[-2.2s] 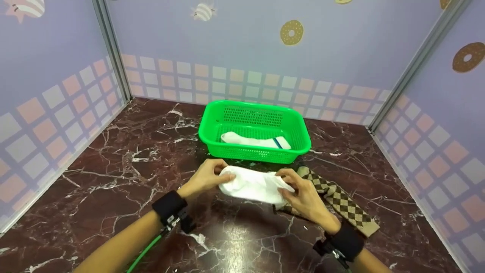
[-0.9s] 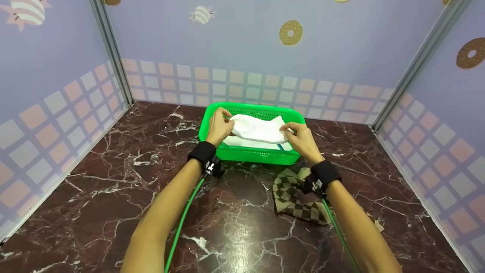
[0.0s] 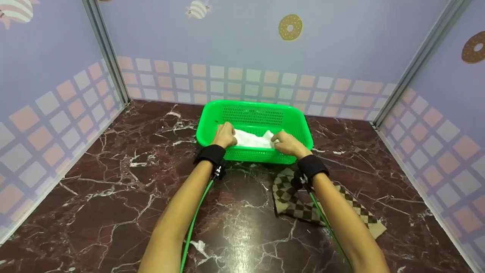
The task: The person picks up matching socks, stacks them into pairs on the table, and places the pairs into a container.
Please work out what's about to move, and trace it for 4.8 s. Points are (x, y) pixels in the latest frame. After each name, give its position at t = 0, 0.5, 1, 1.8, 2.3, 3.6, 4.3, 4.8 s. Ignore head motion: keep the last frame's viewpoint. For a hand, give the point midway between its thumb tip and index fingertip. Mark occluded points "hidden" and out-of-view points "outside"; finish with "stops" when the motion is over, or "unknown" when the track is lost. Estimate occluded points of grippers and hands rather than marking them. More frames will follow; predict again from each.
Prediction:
brown argyle sock: (288, 202) (288, 202) (288, 202) (288, 202) (291, 205) (287, 190) (280, 184) (288, 195)
left hand: (229, 136) (227, 132) (235, 133) (277, 173) (281, 168) (281, 152) (255, 162) (264, 185)
right hand: (271, 139) (269, 138) (275, 135) (278, 160) (284, 161) (285, 153) (289, 134) (299, 136)

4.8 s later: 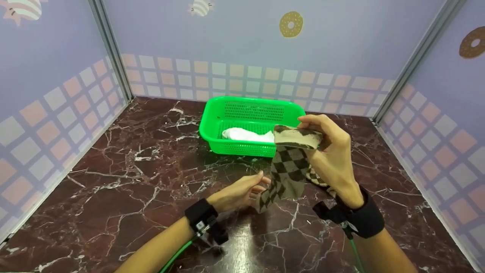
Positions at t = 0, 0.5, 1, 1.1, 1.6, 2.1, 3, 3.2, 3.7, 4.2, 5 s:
brown argyle sock: (288, 173) (279, 180) (272, 180) (270, 188) (263, 221) (263, 218) (262, 212) stops
brown argyle sock: (318, 180) (318, 180) (318, 180) (318, 180) (318, 180) (318, 180) (318, 180) (318, 180) (318, 180) (333, 185) (333, 180)
left hand: (265, 177) (242, 175) (220, 176) (219, 180) (224, 200) (223, 191) (215, 192) (215, 192) (217, 183) stops
right hand: (299, 128) (315, 136) (318, 161) (316, 172) (304, 204) (303, 208) (306, 210) (308, 208) (341, 197) (369, 208) (378, 183)

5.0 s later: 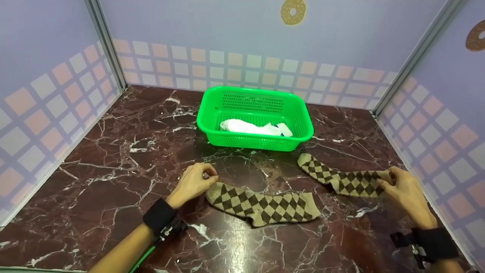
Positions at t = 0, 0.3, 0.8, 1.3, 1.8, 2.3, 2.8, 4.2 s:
brown argyle sock: (346, 182) (346, 173) (340, 153) (305, 158) (293, 162) (283, 164) (272, 190) (264, 207)
left hand: (214, 174) (213, 170) (223, 169) (246, 175) (252, 180) (227, 163) (222, 167) (217, 177)
right hand: (378, 178) (379, 159) (366, 133) (330, 123) (326, 124) (334, 142) (325, 174) (309, 192)

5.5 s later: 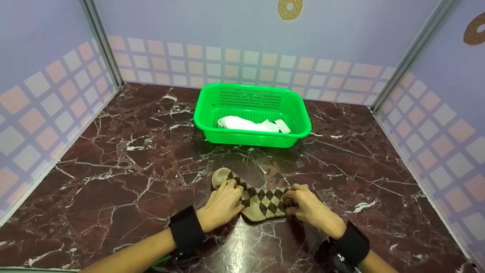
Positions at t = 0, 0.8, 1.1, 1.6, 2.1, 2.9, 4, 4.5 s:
brown argyle sock: (262, 203) (261, 200) (261, 200) (260, 197) (260, 197) (259, 196) (261, 193) (265, 154)
left hand: (238, 198) (250, 193) (244, 194) (232, 189) (225, 178) (218, 162) (219, 168) (219, 129)
right hand: (282, 204) (262, 210) (273, 209) (292, 206) (291, 205) (292, 191) (302, 185) (311, 143)

